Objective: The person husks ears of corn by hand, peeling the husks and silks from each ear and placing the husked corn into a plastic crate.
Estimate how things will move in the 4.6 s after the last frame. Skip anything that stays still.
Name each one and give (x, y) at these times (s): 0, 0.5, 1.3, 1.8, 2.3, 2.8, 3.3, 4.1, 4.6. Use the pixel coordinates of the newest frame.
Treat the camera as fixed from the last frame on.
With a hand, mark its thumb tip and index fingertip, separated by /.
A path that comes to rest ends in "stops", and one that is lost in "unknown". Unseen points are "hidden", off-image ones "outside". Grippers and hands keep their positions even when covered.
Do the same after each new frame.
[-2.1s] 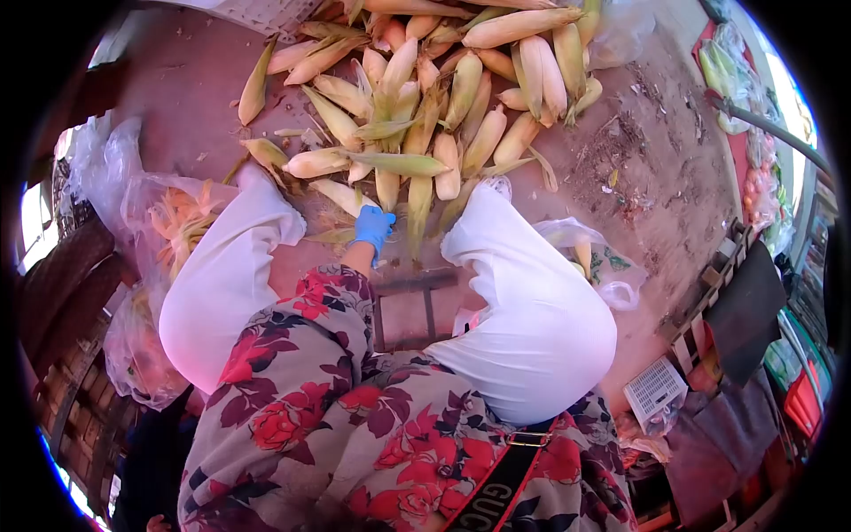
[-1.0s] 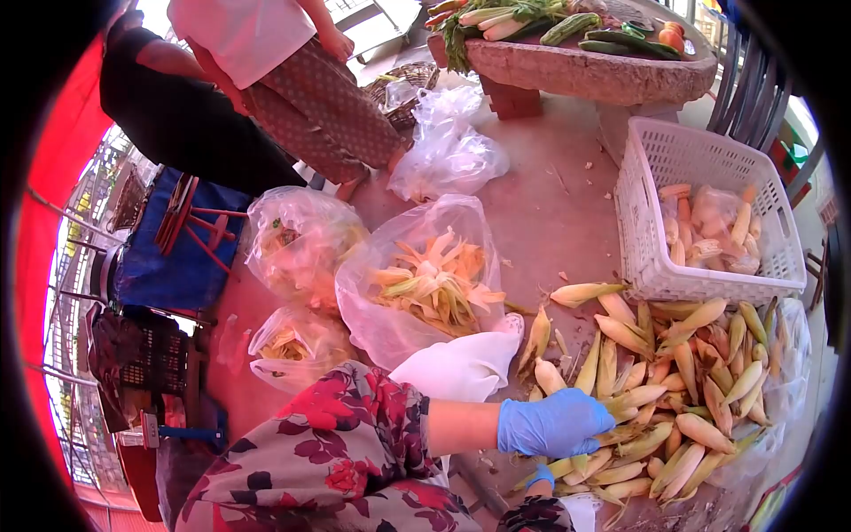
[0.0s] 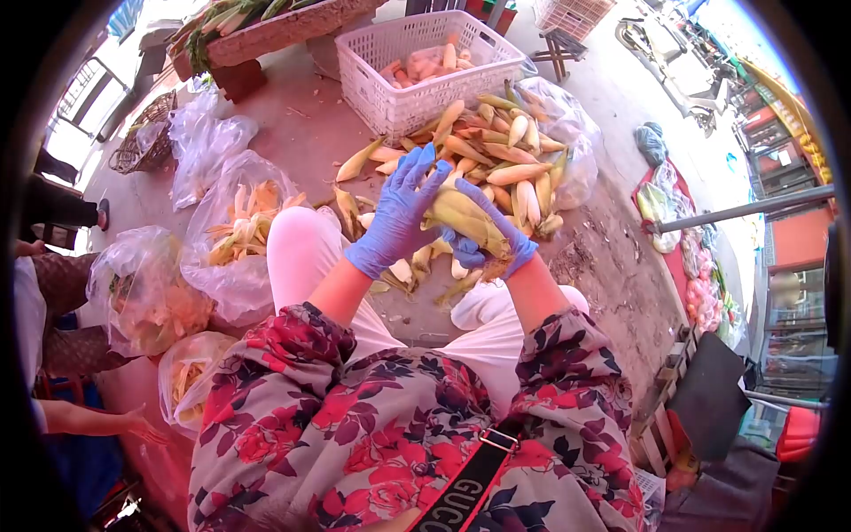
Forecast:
ear of corn with green husk: (465, 218) (470, 250) (467, 256) (438, 244) (425, 222) (389, 194) (378, 192) (409, 206) (403, 218)
left hand: (438, 224)/(447, 171) (463, 302)/(463, 259) (468, 251)/(473, 241) (447, 247)/(447, 235) (396, 154)/(404, 160) (344, 109)/(355, 120) (357, 168)/(378, 159) (384, 171)/(403, 161) (389, 174)/(420, 168)
right hand: (475, 190)/(444, 201) (509, 238)/(503, 227) (495, 287)/(495, 289) (504, 247)/(497, 248) (482, 271)/(467, 273) (427, 250)/(454, 224) (373, 253)/(393, 241) (402, 268)/(418, 251) (406, 285)/(410, 268)

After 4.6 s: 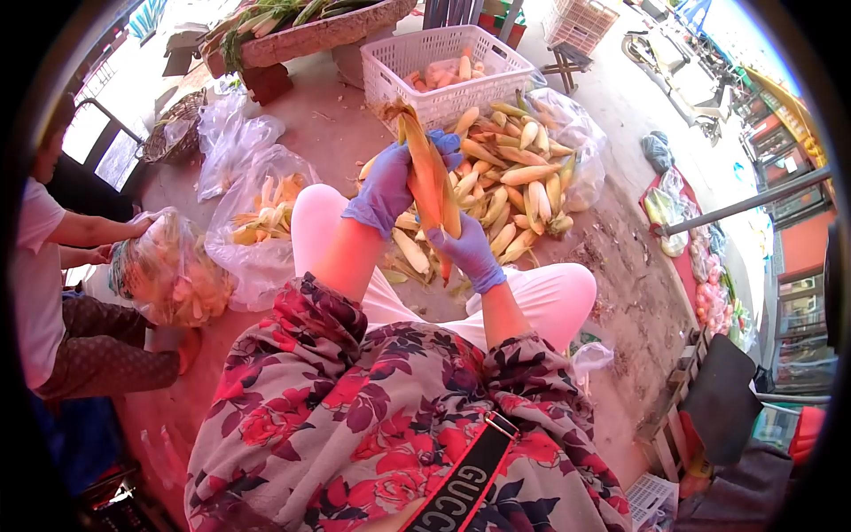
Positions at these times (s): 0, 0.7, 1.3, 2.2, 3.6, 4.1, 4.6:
ear of corn with green husk: (428, 176) (464, 193) (514, 204) (474, 167) (426, 210) (369, 212) (378, 203)
outer corn husk leaves: hidden hidden hidden hidden hidden (471, 182) (314, 90)
left hand: (419, 134)/(442, 135) (450, 181)/(455, 177) (477, 249)/(487, 256) (488, 216)/(472, 167) (436, 213)/(432, 216) (365, 181)/(406, 195) (368, 190)/(392, 190)
right hand: (429, 231)/(432, 222) (485, 162)/(474, 173) (561, 171)/(548, 167) (507, 113)/(485, 129) (421, 249)/(412, 236) (496, 127)/(493, 125) outside/(336, 3)

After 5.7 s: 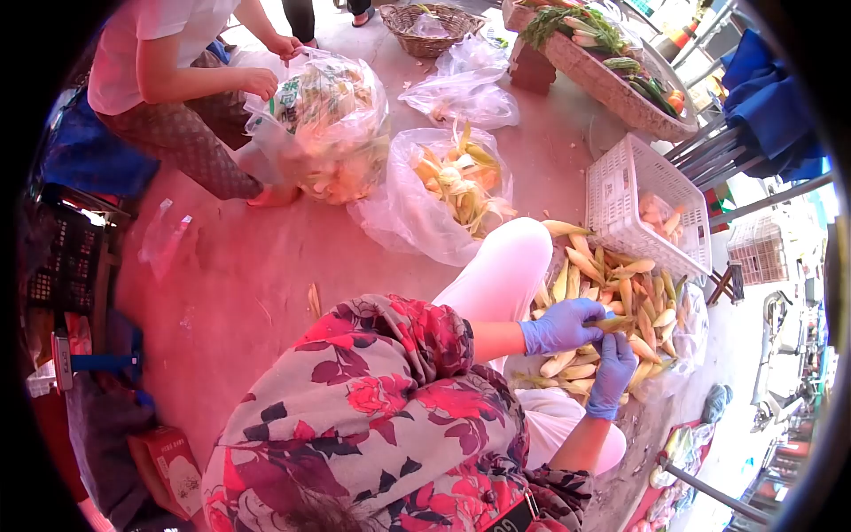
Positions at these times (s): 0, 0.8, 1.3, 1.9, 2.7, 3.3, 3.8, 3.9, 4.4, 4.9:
ear of corn with green husk: (592, 329) (579, 358) (602, 363) (593, 319) (651, 384) (628, 329) (598, 304) (601, 274) (383, 124) (441, 150)
pale inner corn husk with silk: hidden hidden hidden hidden hidden hidden hidden hidden (583, 215) (489, 170)
left hand: (599, 334)/(602, 319) (600, 351)/(598, 342) (630, 321)/(628, 323) (600, 236)/(599, 248) (595, 318)/(598, 326) (627, 358)/(633, 338) (609, 315)/(604, 321) (611, 288)/(609, 296) (401, 128)/(392, 132) (460, 162)/(454, 155)
right hand: (610, 335)/(608, 328) (604, 354)/(606, 360) (635, 353)/(635, 345) (597, 383)/(596, 375) (686, 390)/(670, 375) (602, 363)/(627, 334) (566, 351)/(572, 341) (579, 328)/(585, 318) (591, 207)/(596, 201) (492, 185)/(506, 172)

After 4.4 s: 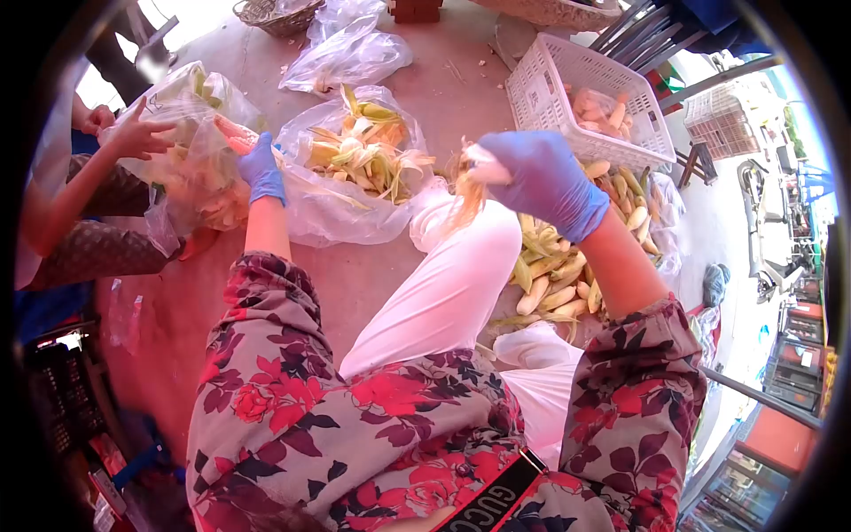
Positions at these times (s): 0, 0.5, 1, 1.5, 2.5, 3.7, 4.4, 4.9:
ear of corn with green husk: (246, 140) (293, 154) (511, 140) (572, 289) hidden hidden hidden hidden
ear of corn with yellow-green husk: hidden hidden (522, 268) (522, 268) (523, 263) (652, 228) (627, 217) (657, 227)
pale inner corn husk with silk: (472, 180) (359, 148) hidden hidden hidden hidden hidden hidden
left hand: (265, 135)/(260, 142) (317, 159)/(314, 149) (462, 176)/(462, 197) (383, 162)/(368, 132) (575, 163)/(572, 150) (631, 244)/(624, 239) (579, 154)/(581, 160) (640, 196)/(642, 161)
right hand: (480, 165)/(487, 153) (365, 167)/(383, 139) (527, 120)/(515, 129) (583, 274)/(576, 273) (516, 265)/(528, 258) (638, 228)/(629, 234) (635, 251)/(633, 251) (664, 248)/(664, 250)

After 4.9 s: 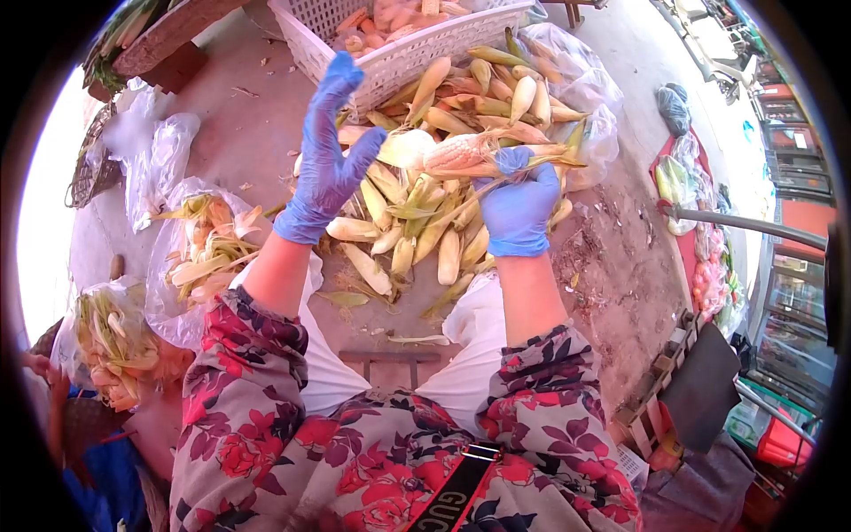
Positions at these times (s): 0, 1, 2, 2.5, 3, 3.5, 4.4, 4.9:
ear of corn with yellow-green husk: (459, 157) (388, 162) (346, 160) (356, 177) (383, 203) (304, 109) (379, 182) (356, 28)
bunch of green corn husks: hidden (388, 255) (403, 254) (388, 282) (402, 266) (203, 226) stops
left hand: (390, 132)/(354, 74) (373, 115)/(409, 125) (331, 124)/(357, 124) (369, 169)/(369, 153) (379, 183)/(384, 173) (227, 105)/(263, 79) (333, 234)/(346, 214) (352, 259)/(356, 218)
right hand: (529, 155)/(527, 163) (367, 211)/(369, 181) (326, 217)/(328, 182) (329, 225)/(327, 185) (374, 212)/(368, 191) (199, 171)/(198, 175) (366, 198)/(386, 180) (412, 95)/(423, 87)

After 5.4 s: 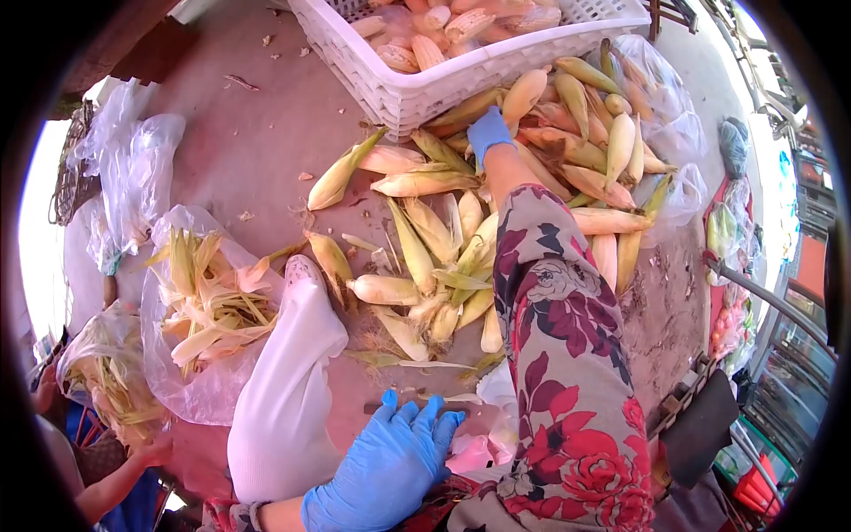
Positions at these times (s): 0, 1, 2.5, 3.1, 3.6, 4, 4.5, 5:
ear of corn with pale green husk: hidden (495, 151) outside outside outside outside outside hidden
left hand: (448, 469)/(449, 414) (465, 476)/(467, 428) outside outside outside outside outside unknown
right hand: (478, 138)/(478, 129) (474, 173)/(509, 176) outside outside outside outside outside outside

